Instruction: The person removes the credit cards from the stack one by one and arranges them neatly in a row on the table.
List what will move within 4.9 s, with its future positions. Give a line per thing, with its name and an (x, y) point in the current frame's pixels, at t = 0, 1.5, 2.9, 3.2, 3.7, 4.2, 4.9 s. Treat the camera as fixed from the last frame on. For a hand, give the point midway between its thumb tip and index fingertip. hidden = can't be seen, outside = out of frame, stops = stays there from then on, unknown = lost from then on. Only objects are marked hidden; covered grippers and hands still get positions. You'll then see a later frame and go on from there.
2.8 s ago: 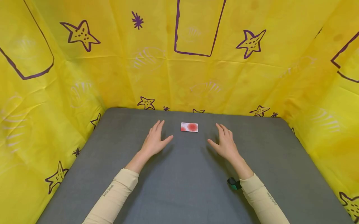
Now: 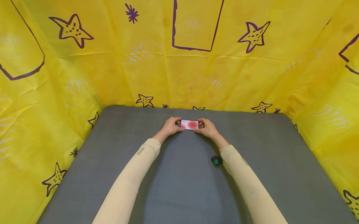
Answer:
white and red credit card: (190, 124) (189, 124) (185, 134) (182, 139) (175, 147) (163, 154) (146, 159)
left hand: (181, 125) (181, 125) (176, 135) (174, 139) (166, 148) (154, 155) (136, 161)
right hand: (195, 126) (194, 125) (190, 136) (188, 141) (181, 149) (171, 156) (153, 162)

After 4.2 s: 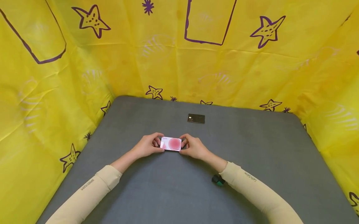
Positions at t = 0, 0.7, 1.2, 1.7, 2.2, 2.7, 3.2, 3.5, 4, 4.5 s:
white and red credit card: (171, 144) (154, 147) (147, 147) (142, 147) stops
left hand: (162, 145) (145, 149) (137, 148) (132, 148) (131, 147) (131, 146) (131, 147) (132, 147) (140, 146) (152, 143)
right hand: (178, 147) (161, 150) (153, 151) (149, 150) (146, 150) (147, 149) (148, 150) (148, 150) (152, 149) (158, 148)

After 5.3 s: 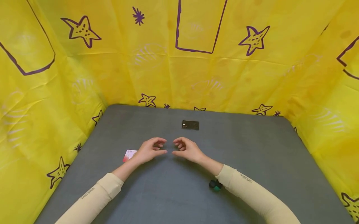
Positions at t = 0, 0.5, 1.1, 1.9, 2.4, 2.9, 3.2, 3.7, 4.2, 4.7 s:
left hand: (164, 147) (171, 144) (179, 138) (182, 132) (182, 130) (182, 127) stops
right hand: (171, 148) (181, 145) (191, 140) (196, 134) (196, 131) (196, 128) stops

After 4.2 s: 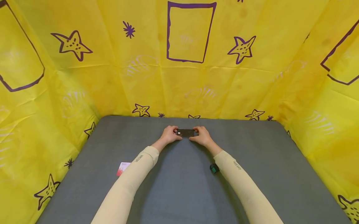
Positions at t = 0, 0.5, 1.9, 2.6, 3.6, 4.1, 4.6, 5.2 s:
black credit card: (186, 133) (186, 133) (185, 132) (185, 133) (182, 137) (180, 142) (176, 147) (172, 155)
left hand: (178, 133) (178, 133) (178, 132) (176, 133) (173, 138) (171, 142) (167, 149) (162, 157)
right hand: (190, 134) (189, 134) (189, 133) (189, 133) (187, 139) (186, 144) (182, 150) (177, 157)

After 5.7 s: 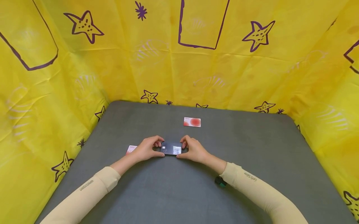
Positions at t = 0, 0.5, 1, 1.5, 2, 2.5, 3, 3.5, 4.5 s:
black credit card: (172, 148) (165, 153) (160, 155) (158, 155) (159, 155) (159, 155) stops
left hand: (162, 150) (155, 154) (150, 156) (148, 156) (148, 156) (149, 156) (149, 156) (157, 153) (175, 143)
right hand: (177, 151) (171, 156) (165, 158) (164, 158) (164, 158) (164, 158) (166, 158) (171, 156) (186, 147)

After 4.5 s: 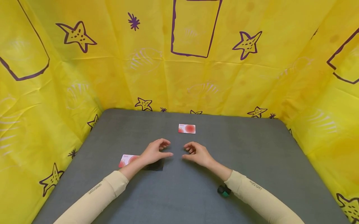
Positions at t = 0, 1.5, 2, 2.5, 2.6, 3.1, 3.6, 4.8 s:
left hand: (169, 150) (176, 131) (178, 130) stops
right hand: (181, 154) (193, 135) (193, 131) stops

